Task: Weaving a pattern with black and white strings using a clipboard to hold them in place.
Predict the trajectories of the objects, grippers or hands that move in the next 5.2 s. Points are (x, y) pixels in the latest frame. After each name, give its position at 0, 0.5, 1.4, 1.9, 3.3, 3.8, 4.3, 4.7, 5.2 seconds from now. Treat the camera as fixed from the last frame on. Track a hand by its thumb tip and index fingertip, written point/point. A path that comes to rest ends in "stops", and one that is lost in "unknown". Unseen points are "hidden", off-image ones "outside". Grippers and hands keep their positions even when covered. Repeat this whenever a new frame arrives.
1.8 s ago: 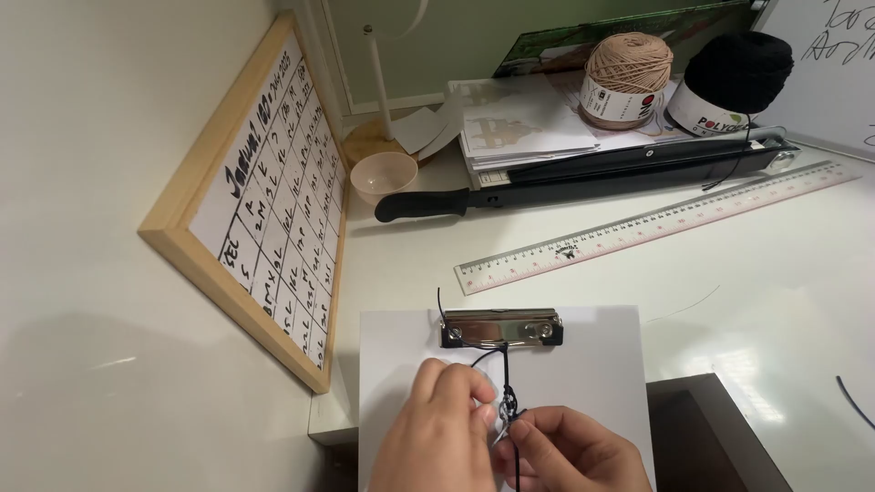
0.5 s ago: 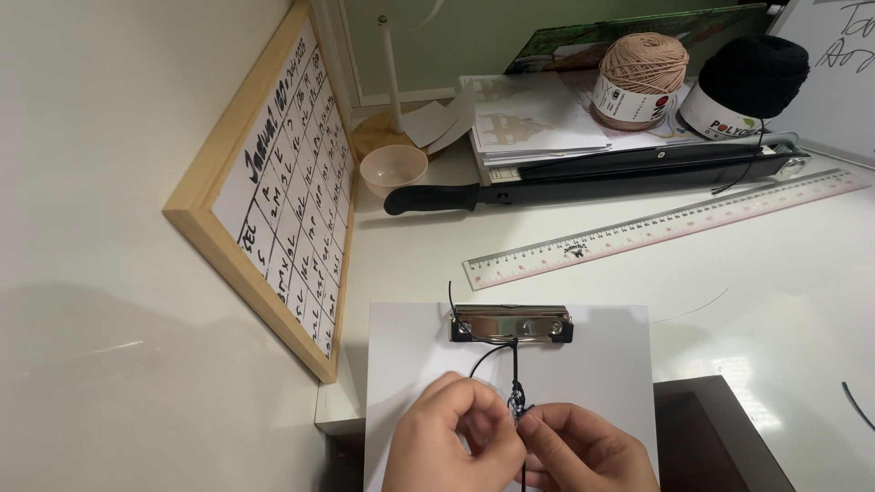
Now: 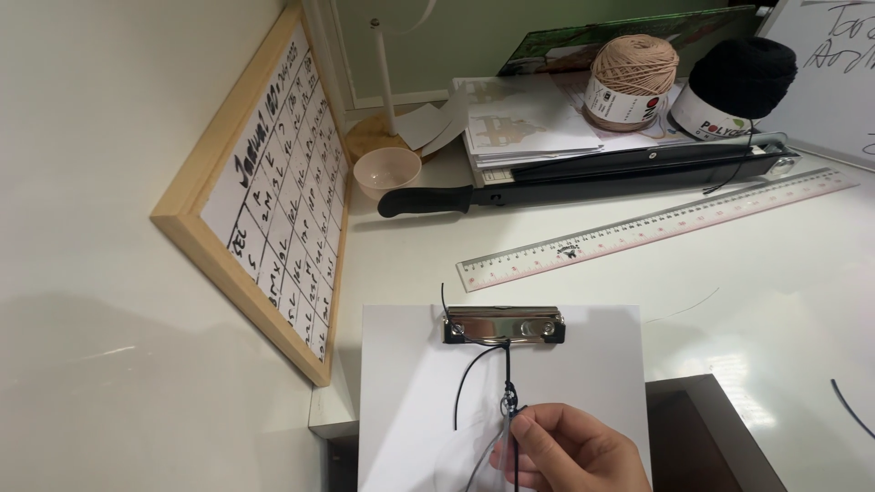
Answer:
grey-white strings: (488, 451) (475, 445) (496, 447) (497, 445) (492, 439) (491, 438) (489, 435) (476, 430) (453, 415)

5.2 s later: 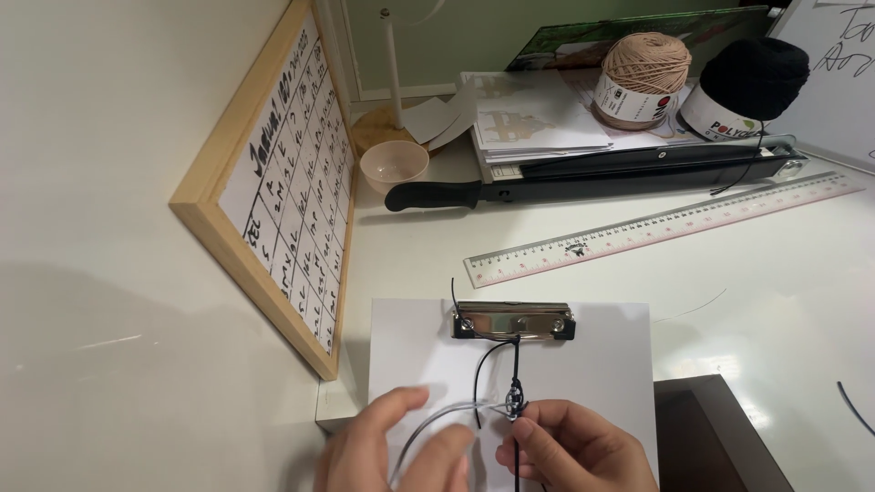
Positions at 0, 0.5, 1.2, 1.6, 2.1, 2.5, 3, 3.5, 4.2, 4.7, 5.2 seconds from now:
grey-white strings: (454, 407) (458, 424) (509, 417) (505, 424) (522, 429) (520, 413) (517, 418) (521, 418) (508, 417) (486, 431) (507, 450)
left hand: (466, 463)/(435, 404) (472, 409)/(497, 414) (482, 423)/(496, 433) (492, 445)/(497, 442) (506, 411)/(498, 382) (513, 393)/(499, 374) (508, 394)/(491, 371) (510, 403)/(492, 372) (489, 428)/(497, 442) (500, 428)/(498, 432) (498, 406)/(499, 392)
right hand: (518, 422)/(516, 426) (531, 427)/(520, 420) (529, 425)/(519, 427) (528, 427)/(518, 431) (533, 432)/(523, 425) (525, 424)/(518, 427) (526, 425)/(519, 427) (526, 425)/(519, 424) (525, 419)/(517, 425) (530, 417)/(519, 429) (570, 402)/(556, 397)

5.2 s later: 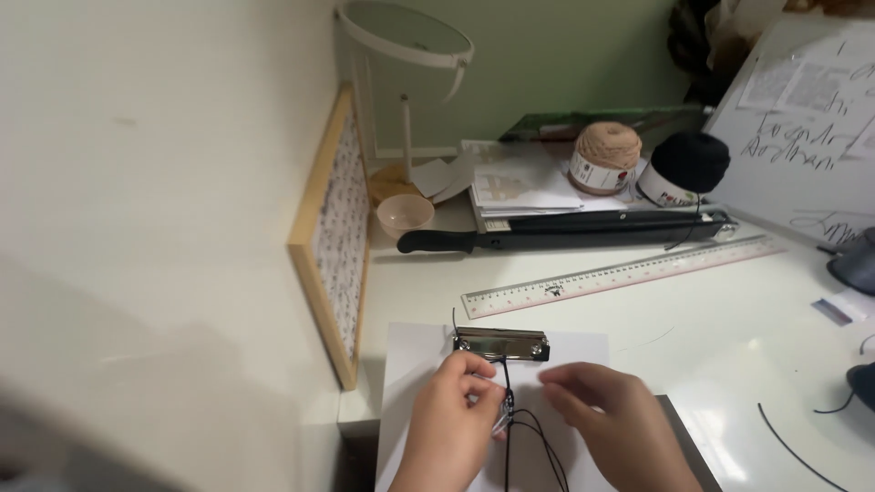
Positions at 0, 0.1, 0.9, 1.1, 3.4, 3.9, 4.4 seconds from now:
grey-white strings: (499, 417) (508, 424) (513, 445) (503, 445) outside stops
black strings: (513, 414) (521, 420) (538, 452) (532, 446) (523, 454) stops
right hand: (551, 391)/(540, 389) (537, 385)/(527, 393) (520, 387)/(522, 398) (524, 376)/(521, 396) unknown

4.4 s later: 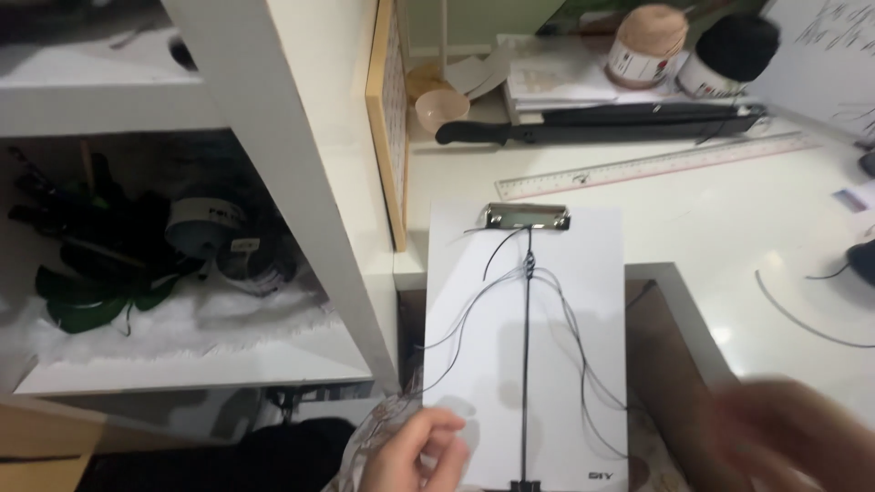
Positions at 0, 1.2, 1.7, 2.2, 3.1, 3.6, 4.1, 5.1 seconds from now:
grey-white strings: (462, 314) (472, 324) (468, 330) (466, 335) (465, 329) (464, 337) (469, 323) (514, 293)
black strings: (533, 276) (532, 302) (536, 301) (538, 297) (545, 297) (538, 302) stops
left hand: (456, 446)/(462, 430) (523, 319)/(531, 317) (526, 309)/(529, 312) (525, 308)/(525, 311) (529, 304)/(530, 311) (531, 312)/(534, 314) (525, 339)/(521, 340) (511, 300)/(511, 303)
right hand: (667, 406)/(629, 374) (533, 306)/(535, 320) (539, 303)/(540, 320) (540, 304)/(543, 319) (577, 303)/(572, 298) (542, 314)/(536, 313) (521, 309)/(552, 325) (523, 311)/(548, 326)

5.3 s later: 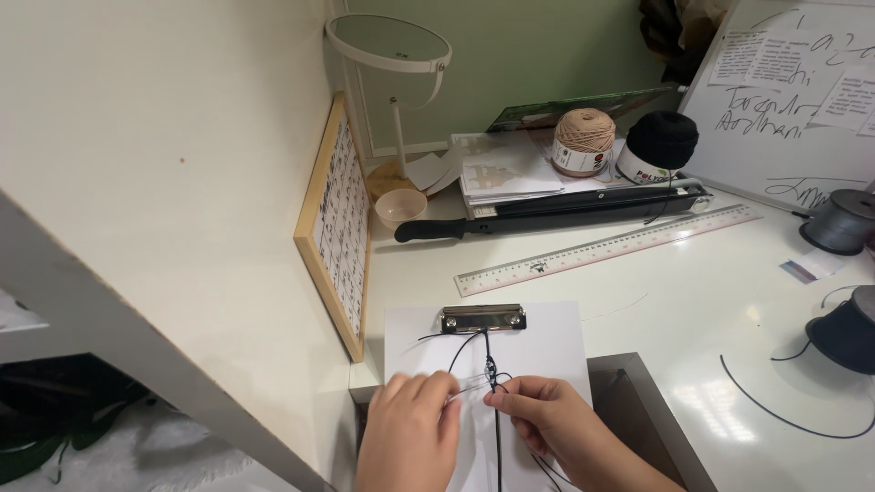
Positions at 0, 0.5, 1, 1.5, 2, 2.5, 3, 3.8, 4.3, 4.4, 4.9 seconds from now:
grey-white strings: (468, 390) (451, 401) (449, 400) (477, 382) (460, 387) (469, 381) (474, 379) (468, 412) (464, 386) (473, 382) (442, 371)
left hand: (453, 402)/(454, 400) (482, 439)/(483, 444) (488, 447)/(488, 450) (478, 395)/(478, 394) (458, 410)/(461, 407) (454, 394)/(465, 383) (459, 385)/(477, 380) (469, 470)/(462, 445) (461, 377)/(410, 417) (423, 345)/(426, 356) (445, 402)/(440, 381)
right hand: (486, 397)/(509, 411) (485, 400)/(506, 415) (486, 402)/(511, 415) (489, 397)/(513, 414) (488, 396)/(490, 412) (485, 403)/(498, 415) stops

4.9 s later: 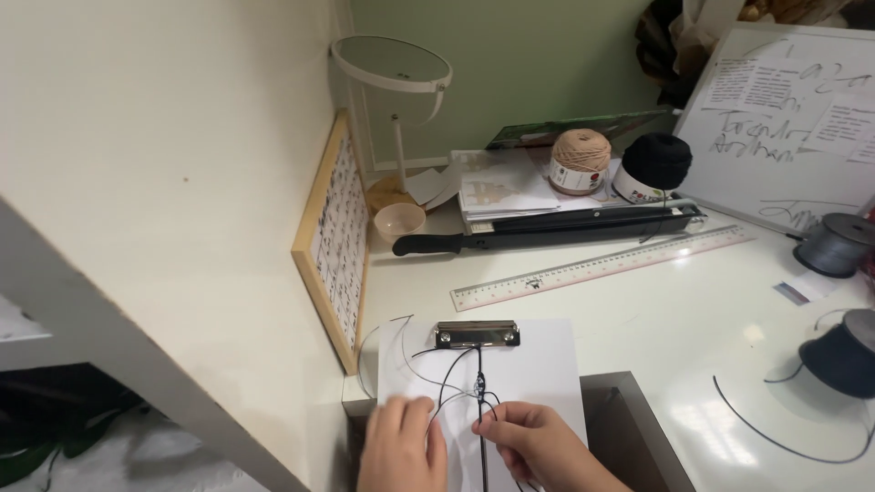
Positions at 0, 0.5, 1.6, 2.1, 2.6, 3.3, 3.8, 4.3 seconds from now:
grey-white strings: (435, 385) (469, 413) (477, 420) (480, 418) (471, 410) (473, 405) (475, 413) (475, 417)
left hand: (437, 418)/(432, 396) (471, 435)/(481, 448) (487, 441)/(499, 465) (491, 444)/(503, 474) (478, 417)/(471, 409) (485, 411)/(491, 420) stops
right hand: (478, 423)/(492, 436) (486, 427)/(488, 441) (501, 429)/(492, 436) (496, 425)/(475, 436) (484, 421)/(491, 444) (495, 423)/(486, 445) (495, 422)/(483, 429) (483, 436)/(479, 452)

